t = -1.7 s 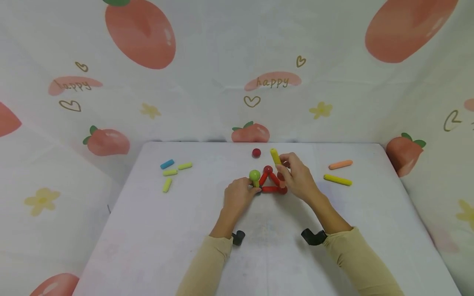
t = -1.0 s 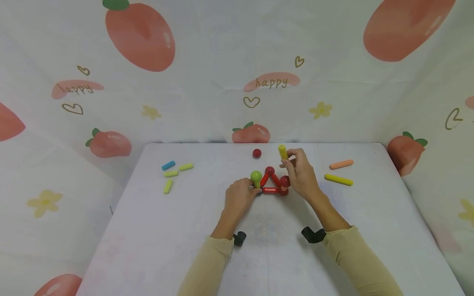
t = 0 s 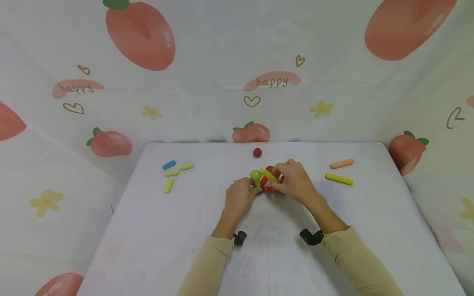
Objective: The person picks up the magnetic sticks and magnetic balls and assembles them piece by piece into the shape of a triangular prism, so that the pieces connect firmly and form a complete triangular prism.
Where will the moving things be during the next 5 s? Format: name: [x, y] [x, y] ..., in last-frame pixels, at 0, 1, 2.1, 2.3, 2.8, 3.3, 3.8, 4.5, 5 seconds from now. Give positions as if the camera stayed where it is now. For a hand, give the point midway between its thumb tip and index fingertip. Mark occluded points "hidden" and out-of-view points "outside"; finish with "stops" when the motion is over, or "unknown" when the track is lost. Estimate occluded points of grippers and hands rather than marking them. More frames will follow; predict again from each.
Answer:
long yellow magnetic stick: [270, 175] [270, 181] [271, 182] stops
short lime magnetic stick: [168, 186] [168, 186] [168, 186] [168, 186] [168, 186] [168, 186] [168, 186] [173, 181] [177, 177]
left hand: [257, 190] [256, 189] [256, 189] [256, 189] [256, 191] [256, 192] [256, 191] [162, 180] [178, 175]
right hand: [270, 181] [271, 186] [281, 185] [279, 191] stops

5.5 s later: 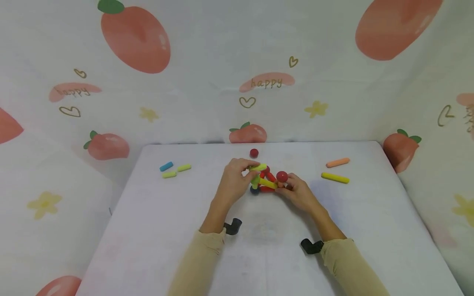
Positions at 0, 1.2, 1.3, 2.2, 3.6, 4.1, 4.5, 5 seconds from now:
long yellow magnetic stick: [268, 184] [270, 185] [269, 184] [262, 186] [269, 175] stops
short lime magnetic stick: [258, 168] [268, 176] [268, 177] [262, 176] [271, 168] stops
short lime magnetic stick: [184, 168] [184, 168] [184, 168] [184, 168] [184, 168] [186, 167] [212, 157] [267, 190]
left hand: [257, 170] [265, 177] [259, 178] [247, 185] [208, 165] [182, 166] [213, 159] [267, 193]
right hand: [276, 191] [275, 191] [276, 191] [271, 175] [278, 183] stops

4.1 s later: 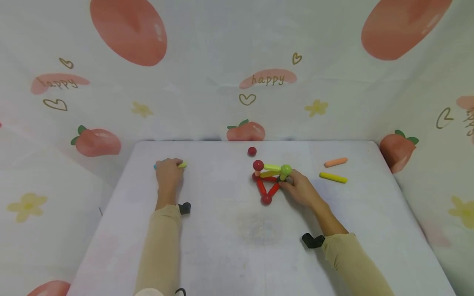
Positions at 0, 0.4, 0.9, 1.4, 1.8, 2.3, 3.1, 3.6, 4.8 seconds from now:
short lime magnetic stick: [181, 165] [210, 156] [266, 191] [269, 195] [271, 195] [271, 195] [271, 197] [272, 199] [271, 195]
red magnetic ball: [252, 151] [252, 151] [252, 151] [252, 151] [252, 151] [246, 148] [273, 187] [275, 190] [272, 187]
left hand: [177, 164] [211, 158] [266, 193] [252, 184] [247, 150] [245, 148] [270, 189] [273, 193] [268, 189]

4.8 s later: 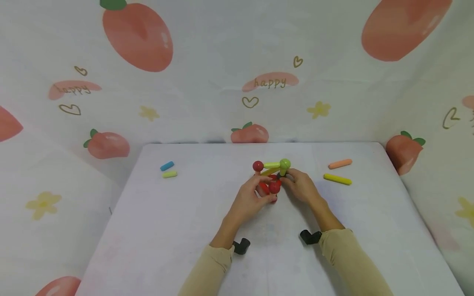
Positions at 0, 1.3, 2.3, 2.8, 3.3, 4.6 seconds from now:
long yellow magnetic stick: [338, 178] [338, 178] [321, 161] [277, 158] [267, 170] [268, 177]
short lime magnetic stick: [272, 164] [262, 163] [263, 163] [263, 163] [263, 161] [260, 162]
short lime magnetic stick: [274, 196] [282, 180] [282, 181] [282, 181] hidden hidden
red magnetic ball: [275, 187] [284, 173] [284, 173] [283, 174] hidden hidden
left hand: [271, 190] [255, 185] stops
right hand: [280, 177] [294, 182] [320, 163] [275, 160] [265, 172] [266, 181]

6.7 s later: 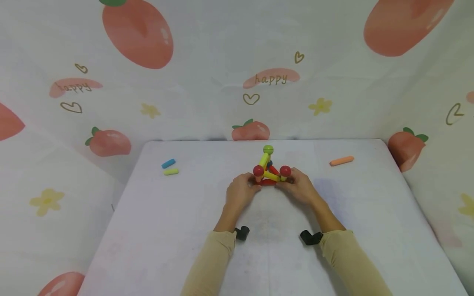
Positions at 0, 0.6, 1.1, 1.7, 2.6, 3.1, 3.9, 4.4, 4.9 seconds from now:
long yellow magnetic stick: [272, 176] [271, 176] [271, 176] [272, 177] [275, 178] [271, 177] [257, 172] [260, 168] [260, 168]
short lime magnetic stick: [284, 178] [282, 178] [283, 178] [283, 178] [284, 178] [282, 179] [261, 186] [253, 176] [253, 176]
short lime magnetic stick: [171, 172] [175, 171] [178, 169] [267, 164] [274, 172] [271, 170] [256, 167] [259, 158] [259, 158]
red magnetic ball: [285, 171] [285, 171] [285, 171] [285, 170] [287, 170] [284, 172] [261, 179] [251, 168] [251, 168]
left hand: [257, 184] [177, 166] [178, 168] [266, 164] [272, 171] [259, 169] [260, 186] [252, 182] [252, 182]
right hand: [277, 183] [277, 183] [277, 183] [277, 182] [276, 181] [275, 183] [274, 173] [316, 161] [333, 162]

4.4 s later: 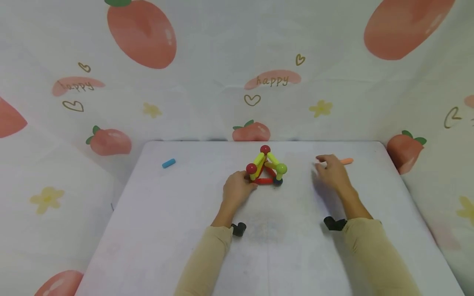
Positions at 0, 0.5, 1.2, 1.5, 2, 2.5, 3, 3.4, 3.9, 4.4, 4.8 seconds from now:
long orange magnetic stick: [343, 162] [334, 165] [267, 167] [267, 174] stops
left hand: [252, 182] [252, 183] [252, 183] [252, 183] [253, 183] [252, 183] [252, 184] [252, 184] [254, 169] stops
right hand: [316, 162] [332, 164] [263, 167] [261, 174] [264, 178] [265, 179] [264, 176] [265, 175] [265, 174] [265, 175] [275, 166]

